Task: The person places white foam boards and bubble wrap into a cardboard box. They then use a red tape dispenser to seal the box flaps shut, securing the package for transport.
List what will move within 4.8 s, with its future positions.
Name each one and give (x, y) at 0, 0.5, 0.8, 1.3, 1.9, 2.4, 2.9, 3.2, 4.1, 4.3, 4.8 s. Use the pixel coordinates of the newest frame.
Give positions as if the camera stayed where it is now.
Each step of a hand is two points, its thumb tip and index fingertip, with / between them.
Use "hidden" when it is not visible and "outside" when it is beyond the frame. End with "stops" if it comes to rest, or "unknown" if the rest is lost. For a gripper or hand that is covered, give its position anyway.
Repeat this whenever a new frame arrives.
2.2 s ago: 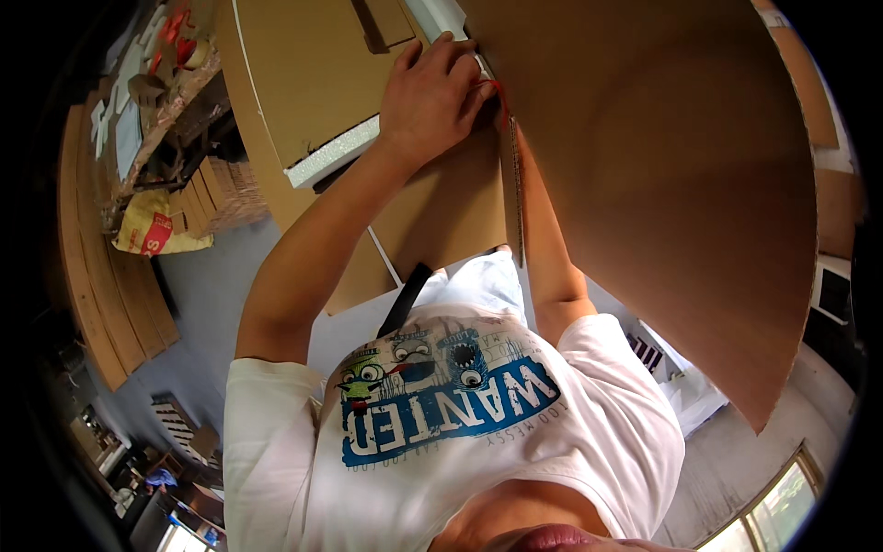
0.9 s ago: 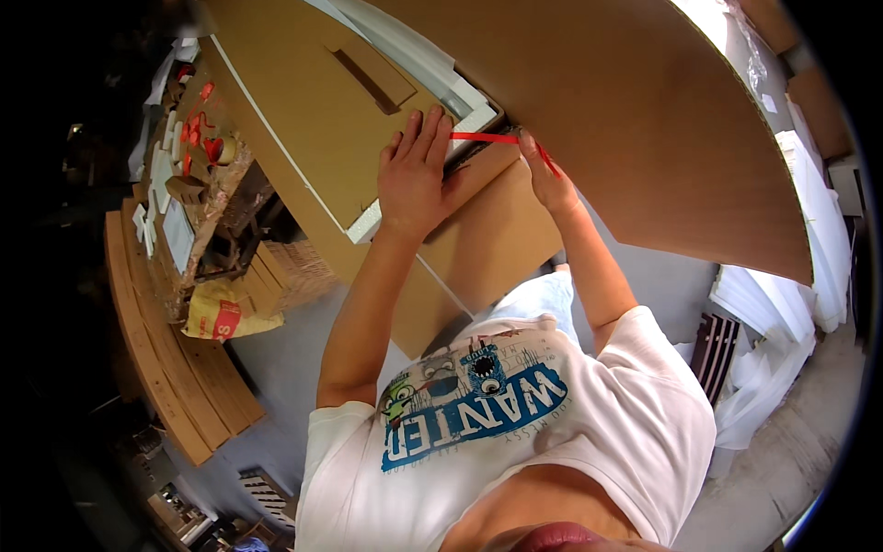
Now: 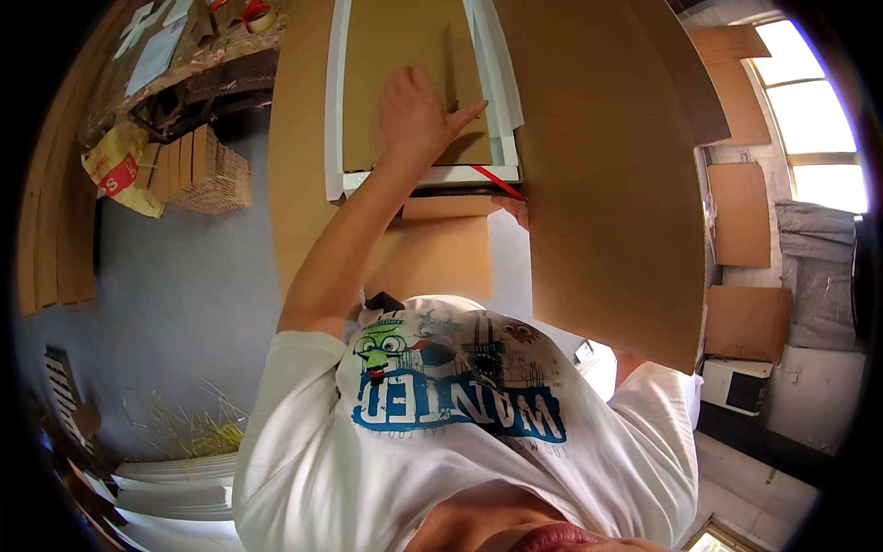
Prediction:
large long cardboard box: (483, 138) (483, 138) (483, 138) (483, 138) (483, 138) (483, 138) (483, 138) (462, 141) (447, 179) (436, 184) (408, 189)
folded cardboard corner protector: (457, 72) (206, 199) (280, 174) (338, 182) (340, 183) (349, 180) (355, 188) (351, 189) (376, 182) (381, 185) (371, 188)
red ribbon: (498, 182) (510, 175) (516, 169) (517, 174) (521, 174) (526, 170) (525, 177) (513, 174) hidden hidden hidden
long white foam strip: (337, 90) (337, 90) (299, 137) (332, 123) (339, 131) (349, 149) (340, 127) (333, 124) (345, 145) stops
left hand: (457, 102)/(435, 77) (187, 188)/(177, 175) (277, 162)/(277, 157) (354, 180)/(346, 156) (371, 188)/(337, 151) (373, 183)/(339, 153) (386, 176)/(345, 157) (376, 169)/(342, 147) (396, 199)/(359, 156) (403, 209)/(357, 160) (397, 205)/(371, 167)
right hand: (509, 190)/(510, 204) (526, 180)/(522, 194) (534, 172)/(528, 186) (538, 170)/(528, 183) (549, 164)/(537, 177) (558, 162)/(543, 174) (560, 160)/(543, 173) (554, 158)/(536, 173) (528, 148)/(524, 165) (532, 151)/(530, 169) (498, 164)/(508, 138)

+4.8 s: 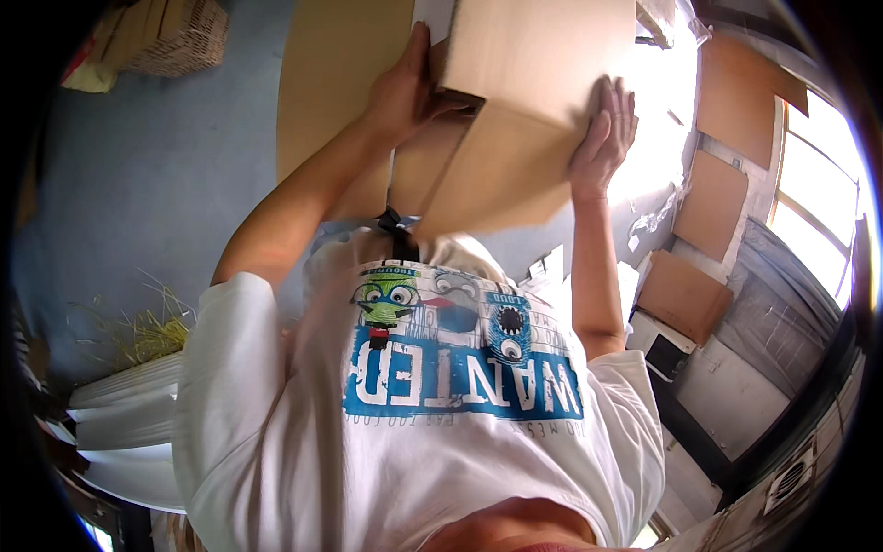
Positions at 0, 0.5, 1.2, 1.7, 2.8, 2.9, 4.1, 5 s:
large long cardboard box: (497, 90) (460, 87) (452, 42) (443, 32) (399, 53) (416, 75) outside outside
folded cardboard corner protector: (440, 69) hidden hidden hidden (407, 82) (407, 82) hidden hidden
left hand: (465, 99)/(445, 44) (426, 98)/(435, 67) (433, 108)/(409, 53) (439, 106)/(408, 53) (448, 90)/(437, 48) (456, 70)/(459, 52) (426, 37)/(421, 4) outside
right hand: (607, 111)/(616, 86) (533, 134)/(561, 78) outside outside outside outside (426, 98)/(435, 85) (420, 74)/(463, 11)

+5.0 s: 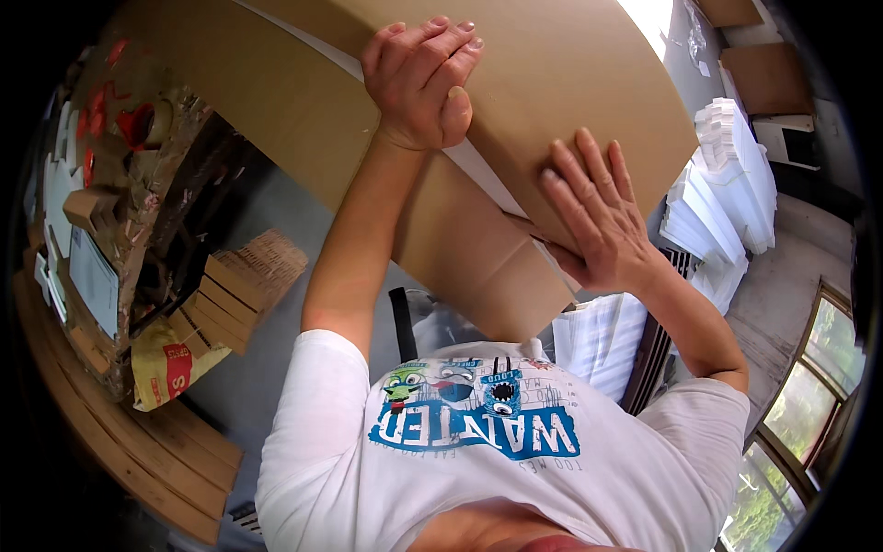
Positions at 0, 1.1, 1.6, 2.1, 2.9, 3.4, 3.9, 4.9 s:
large long cardboard box: (497, 124) outside outside outside hidden outside hidden hidden
left hand: (458, 81)/(478, 48) outside outside unknown
right hand: (558, 249)/(547, 188) (497, 153)/(513, 72) (377, 33)/outside (378, 39)/outside unknown

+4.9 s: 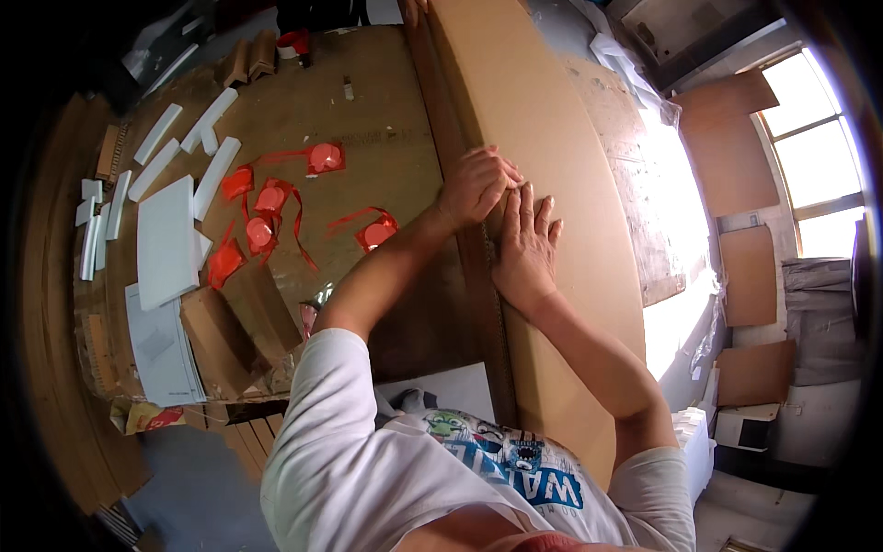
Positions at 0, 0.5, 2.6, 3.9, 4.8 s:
large long cardboard box: (545, 221) (525, 190) (551, 351) (529, 368) (536, 294)
left hand: (505, 175)/(512, 179) (512, 194)/(518, 201) (541, 236)/(537, 228) (511, 301)/(499, 306) (508, 220)/(465, 197)
right hand: (505, 246)/(521, 193) (475, 90)/(493, 62) (539, 424)/(580, 399) (501, 465)/(533, 444) (504, 402)/(521, 367)

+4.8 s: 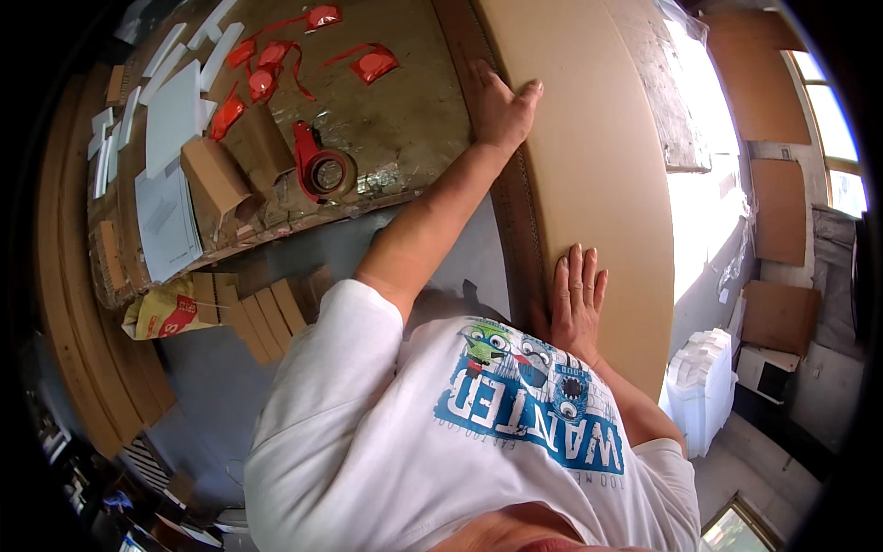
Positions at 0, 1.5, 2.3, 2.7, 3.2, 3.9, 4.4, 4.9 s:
large long cardboard box: (579, 166) (545, 71) (571, 142) (568, 115) (585, 157) (614, 386) (603, 402) (594, 405)
red tape dispenser: (320, 167) (369, 95) outside outside (667, 180) (650, 308) (658, 342) (661, 369)
left hand: (538, 81)/(483, 62) (551, 96)/(501, 60) (553, 99)/(504, 62) (550, 101)/(501, 67) (545, 102)/(497, 77) (577, 396)/(570, 372) (575, 374)/(561, 357) (568, 356)/(551, 344)
right hand: (543, 303)/(564, 257) (336, 75)/(334, 64) outside outside (660, 226)/(667, 206) (637, 363)/(644, 358) (641, 398)/(649, 400) (659, 437)/(668, 438)

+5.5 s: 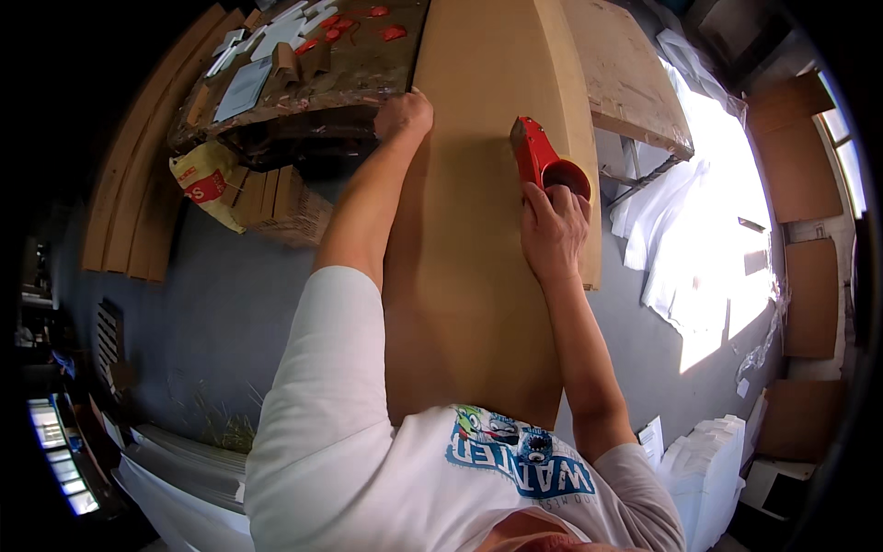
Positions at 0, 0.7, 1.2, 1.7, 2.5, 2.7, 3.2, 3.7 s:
large long cardboard box: (483, 179) (470, 134) (467, 158) (487, 134) (464, 235) (464, 250) (476, 294) (477, 203)
red tape dispenser: (548, 166) (409, 23) (401, 35) (478, 35) (366, 177) (330, 201) (411, 204) (461, 125)
left hand: (412, 89)/(404, 108) (425, 103)/(424, 120) (433, 100)/(426, 117) (451, 81)/(446, 68) (413, 249)/(408, 276) (418, 251)/(418, 276) (442, 248)/(421, 234) (503, 244)/(481, 188)
right hand: (531, 200)/(529, 187) (391, 21)/(392, 9) (431, 40)/(428, 33) (489, 41)/(481, 35) (330, 170)/(344, 163) (299, 212)/(319, 194) (419, 242)/(432, 203) (481, 159)/(463, 112)

